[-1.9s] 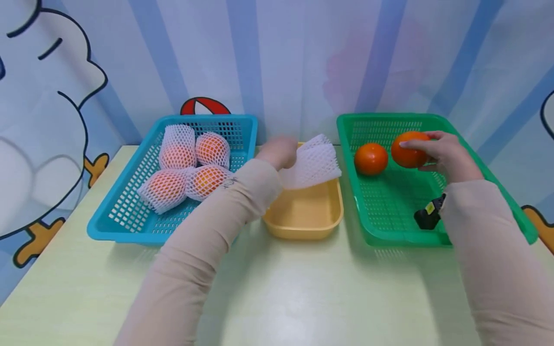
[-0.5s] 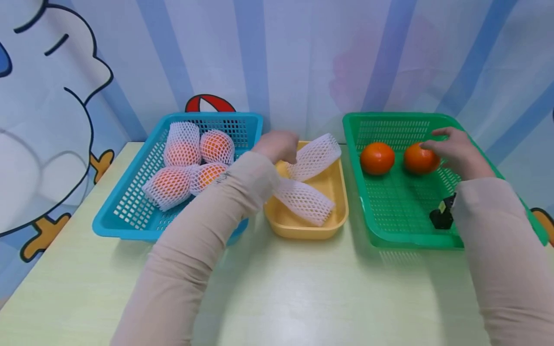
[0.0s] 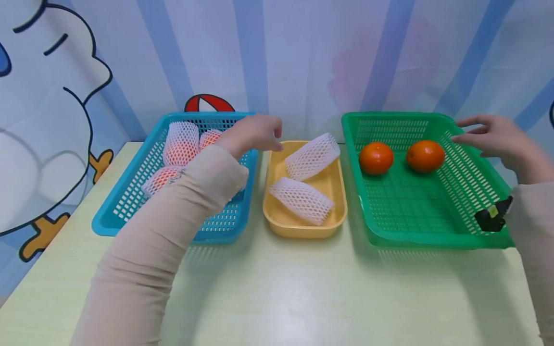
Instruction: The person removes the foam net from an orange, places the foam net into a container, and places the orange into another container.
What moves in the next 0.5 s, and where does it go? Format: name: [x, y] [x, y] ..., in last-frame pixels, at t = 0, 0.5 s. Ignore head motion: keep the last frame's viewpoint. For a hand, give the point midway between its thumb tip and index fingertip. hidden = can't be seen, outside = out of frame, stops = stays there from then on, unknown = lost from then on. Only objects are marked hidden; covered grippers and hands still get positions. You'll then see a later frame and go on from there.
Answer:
left hand: [279, 147] [241, 149]
right hand: [438, 129] [471, 152]

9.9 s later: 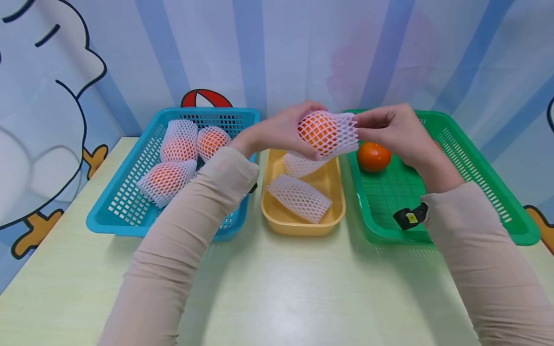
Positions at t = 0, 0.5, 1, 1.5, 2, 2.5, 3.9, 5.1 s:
orange: [318, 133] [321, 124] [328, 119] [339, 118] [349, 117] [351, 116] [390, 157] hidden
white foam net: [328, 134] [331, 125] [336, 121] [342, 118] [343, 117] [342, 117] [307, 160] [306, 175]
left hand: [321, 137] [324, 128] [329, 121] [335, 117] [322, 113] [315, 112] [293, 151] unknown
right hand: [346, 131] [342, 126] [334, 124] [339, 119] [345, 117] [350, 118] [376, 154] unknown

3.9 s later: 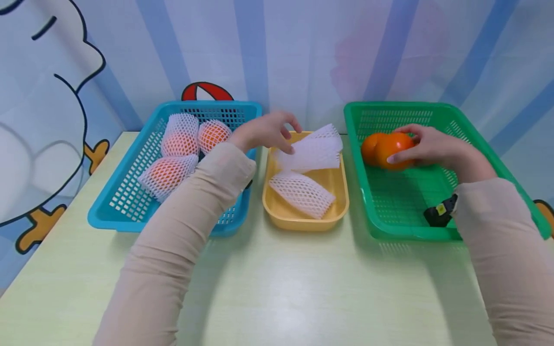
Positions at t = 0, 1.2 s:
white foam net: [310, 154] [309, 169]

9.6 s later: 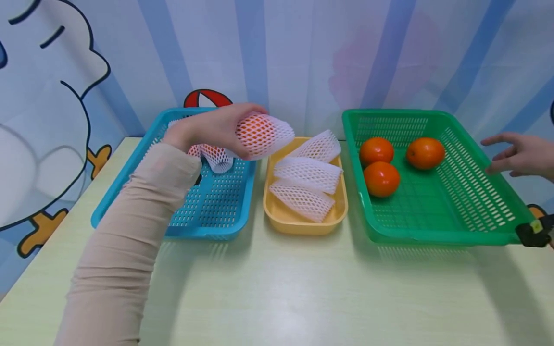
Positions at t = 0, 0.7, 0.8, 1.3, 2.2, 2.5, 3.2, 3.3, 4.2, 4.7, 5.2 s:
orange: [256, 134] [269, 134] [271, 135] [282, 135] [301, 135] [306, 136] [312, 137] [312, 137] [319, 136] [325, 129] [329, 125]
white foam net: [265, 136] [278, 136] [280, 137] [290, 137] [311, 137] [316, 138] [322, 138] [323, 139] [329, 135] [329, 130] [325, 127]
left hand: [262, 139] [273, 139] [275, 139] [285, 139] [302, 139] [306, 139] [313, 140] [314, 140] [320, 139] [323, 134] [320, 129]
right hand: [458, 154] [440, 142] [435, 140] [415, 131] [381, 129] [369, 131] [350, 136] [349, 137] [336, 136] [328, 131] [325, 127]

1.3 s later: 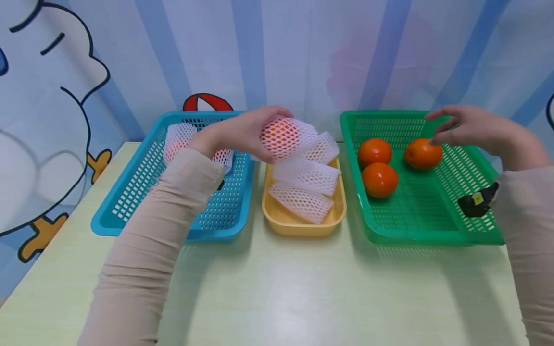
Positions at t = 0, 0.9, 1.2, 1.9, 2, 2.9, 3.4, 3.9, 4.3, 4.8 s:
orange: [280, 137] [300, 138] [304, 138] [310, 139] [311, 139] [317, 138] [323, 131] [327, 127] [328, 130] [337, 130]
white foam net: [288, 139] [309, 139] [314, 140] [320, 140] [321, 140] [327, 137] [327, 132] [323, 129] [320, 131] [317, 132]
left hand: [283, 141] [300, 141] [304, 141] [311, 142] [312, 142] [318, 141] [321, 136] [318, 131] [307, 134] [298, 135]
right hand: [413, 132] [379, 130] [366, 132] [348, 138] [347, 138] [334, 138] [326, 133] [323, 129] [322, 132] [329, 130]

